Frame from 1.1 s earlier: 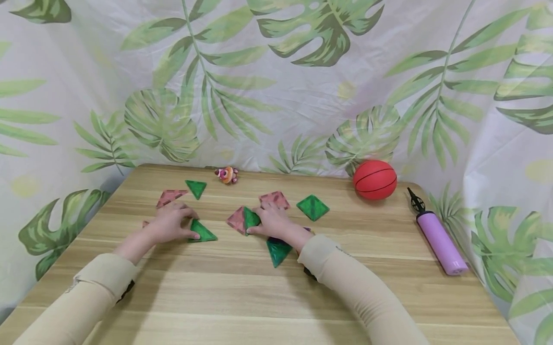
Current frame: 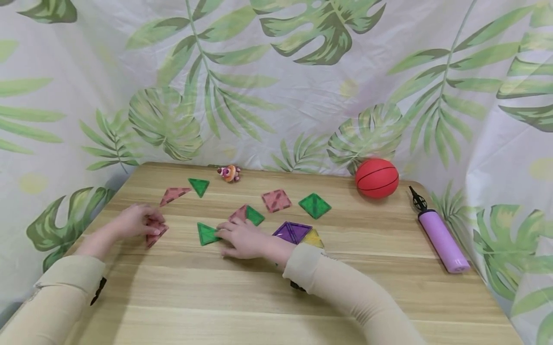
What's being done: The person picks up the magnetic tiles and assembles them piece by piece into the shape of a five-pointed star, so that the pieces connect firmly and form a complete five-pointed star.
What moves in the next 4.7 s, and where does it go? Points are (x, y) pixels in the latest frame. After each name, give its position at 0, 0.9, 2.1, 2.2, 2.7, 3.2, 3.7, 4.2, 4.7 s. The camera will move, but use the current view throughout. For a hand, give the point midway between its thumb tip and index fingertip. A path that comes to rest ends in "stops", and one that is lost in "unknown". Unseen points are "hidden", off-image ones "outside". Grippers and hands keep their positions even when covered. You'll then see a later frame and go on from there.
green triangular magnetic tile: (207, 234) (221, 252) (232, 263) (234, 263) (239, 264) stops
pink triangular magnetic tile: (156, 236) (176, 233) (199, 237) (203, 238) (215, 246) (229, 252) stops
left hand: (155, 226) (172, 224) (193, 226) (196, 229) (206, 238) (218, 244) (214, 228) (197, 194) (194, 193)
right hand: (210, 242) (228, 254) (225, 263) (227, 263) (235, 263) stops

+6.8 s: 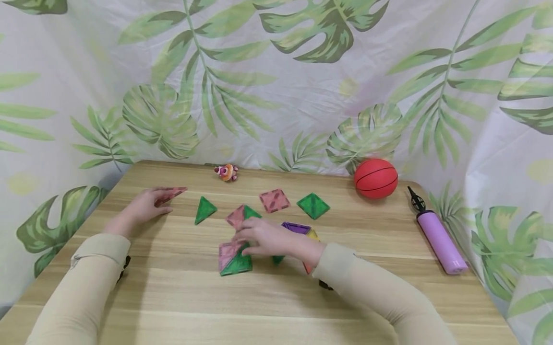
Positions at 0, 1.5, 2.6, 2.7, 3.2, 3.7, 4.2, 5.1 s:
pink triangular magnetic tile: (172, 193) (185, 203) (194, 207) stops
multicolored five-triangle tile assembly: (300, 233) (300, 233) (300, 233) (300, 233) (300, 233) (300, 233) (296, 243) (296, 243)
left hand: (166, 199) (173, 205) (187, 204) (190, 200) (227, 198) (270, 219) (276, 229) (275, 224)
right hand: (229, 246) (201, 225) (212, 218) (218, 215) (256, 209) (289, 225) (299, 234) (300, 228)

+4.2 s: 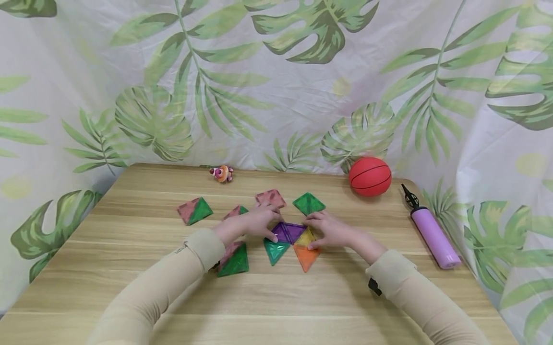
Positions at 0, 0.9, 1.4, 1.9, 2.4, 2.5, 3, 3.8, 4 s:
left hand: (272, 229) (271, 224) (271, 221) (272, 221) (278, 230) (279, 231) (278, 238) (275, 241) (275, 242)

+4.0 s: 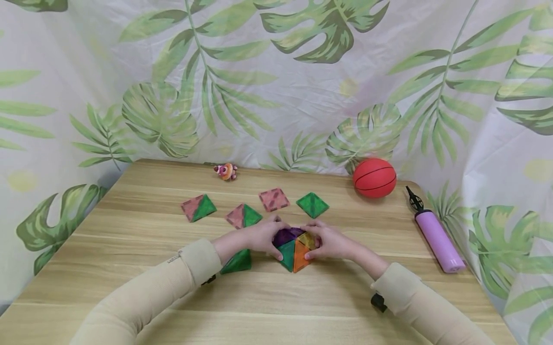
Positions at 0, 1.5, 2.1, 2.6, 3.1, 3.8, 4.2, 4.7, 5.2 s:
green two-triangle tile square: (313, 204) (311, 205) (313, 204) (304, 206) (297, 215) (297, 214) (297, 220) (296, 224) (295, 227)
left hand: (278, 241) (280, 246) (279, 236) (275, 201) (276, 205) (276, 206) (277, 213) (278, 218) (272, 212)
right hand: (292, 240) (298, 205) (299, 206) (290, 208) (282, 216) (293, 201) (294, 208) (292, 213) (290, 213)

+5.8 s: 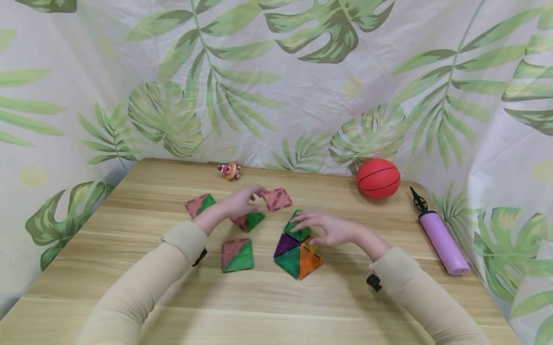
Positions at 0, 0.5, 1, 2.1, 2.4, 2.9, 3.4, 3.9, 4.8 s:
green two-triangle tile square: (297, 226) (297, 226) (310, 230) (323, 244) stops
pink and green tile square: (248, 220) (248, 217) (249, 217) (260, 213) (282, 216) (301, 214) (301, 222) stops
left hand: (255, 199) (240, 209) (240, 211) (253, 198) (274, 200) (284, 200) (283, 211) (281, 212) (237, 243)
right hand: (291, 236) (291, 243) (293, 241) (296, 222) (291, 209) (300, 208) (299, 218) (298, 215) (292, 243)

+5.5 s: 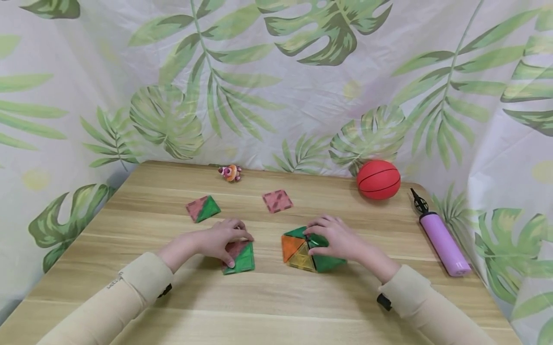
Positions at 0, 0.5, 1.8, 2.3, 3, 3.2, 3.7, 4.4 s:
green triangular magnetic tile: (244, 262) (247, 251) (293, 218) (309, 214) (309, 223) (308, 224) (308, 224) (307, 215)
pink triangular magnetic tile: (233, 251) (236, 241) (280, 218) (296, 215) (298, 225) stops
left hand: (236, 250) (236, 241) (282, 202) (287, 203) (288, 214) (286, 213) (271, 197) (269, 196)
right hand: (295, 242) (293, 242) (288, 212) (302, 208) (301, 221) (302, 220) (303, 218) (297, 243)

